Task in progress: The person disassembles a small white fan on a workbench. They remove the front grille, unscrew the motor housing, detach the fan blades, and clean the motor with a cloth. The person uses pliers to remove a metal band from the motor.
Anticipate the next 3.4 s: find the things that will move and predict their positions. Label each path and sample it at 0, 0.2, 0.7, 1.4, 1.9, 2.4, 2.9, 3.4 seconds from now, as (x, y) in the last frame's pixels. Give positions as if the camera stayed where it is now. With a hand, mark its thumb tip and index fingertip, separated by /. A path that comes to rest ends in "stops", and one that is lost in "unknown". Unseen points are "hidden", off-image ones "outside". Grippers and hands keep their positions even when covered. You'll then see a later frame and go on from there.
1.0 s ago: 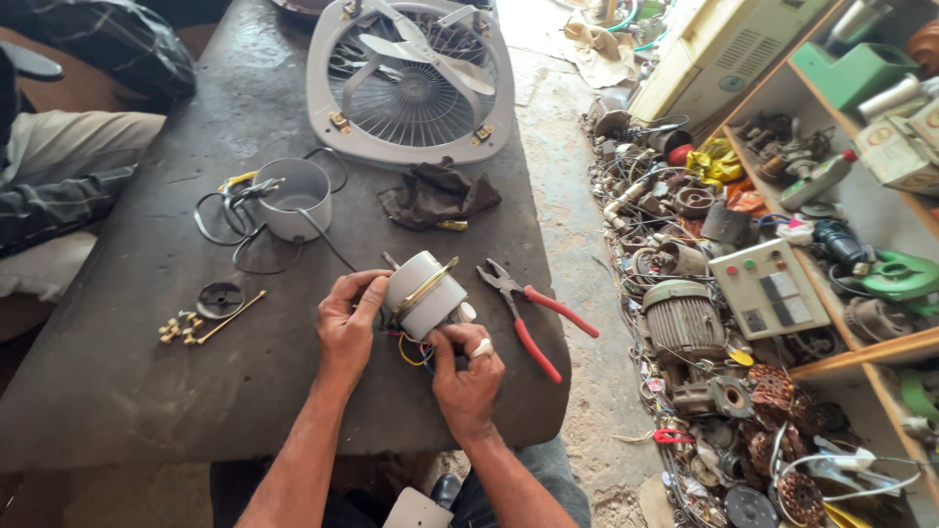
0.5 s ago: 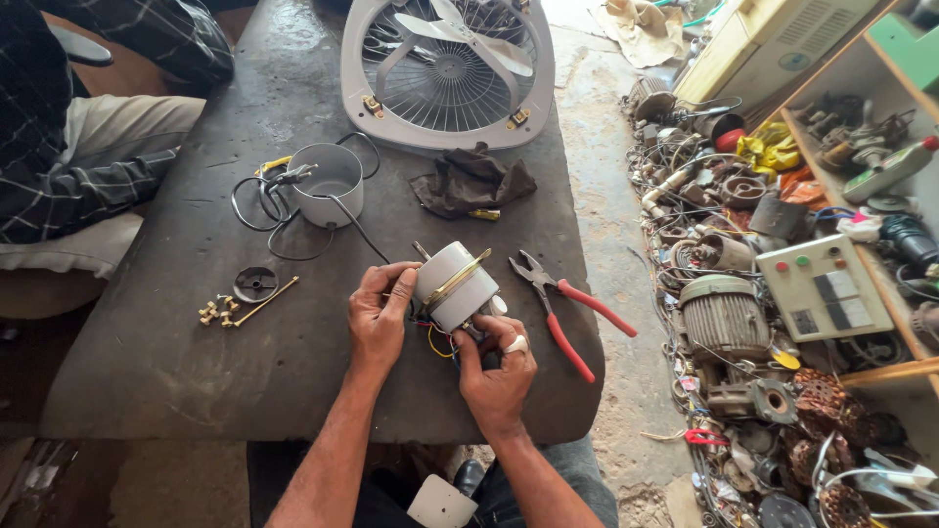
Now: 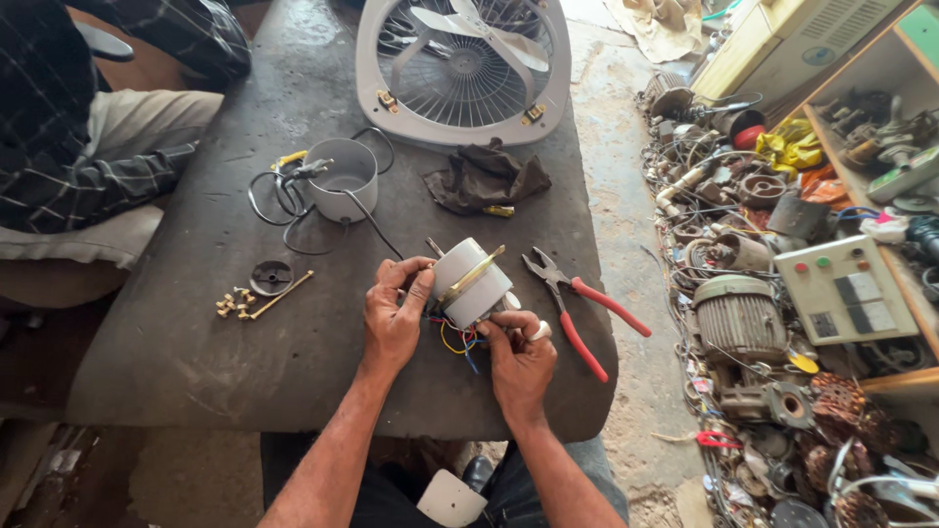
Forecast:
left hand: (428, 271)/(433, 267) (424, 267)/(433, 262) (424, 264)/(432, 264) (430, 250)/(426, 267) (429, 253)/(424, 268) (426, 260)/(428, 267) (424, 259)/(424, 264) (418, 263)/(419, 271)

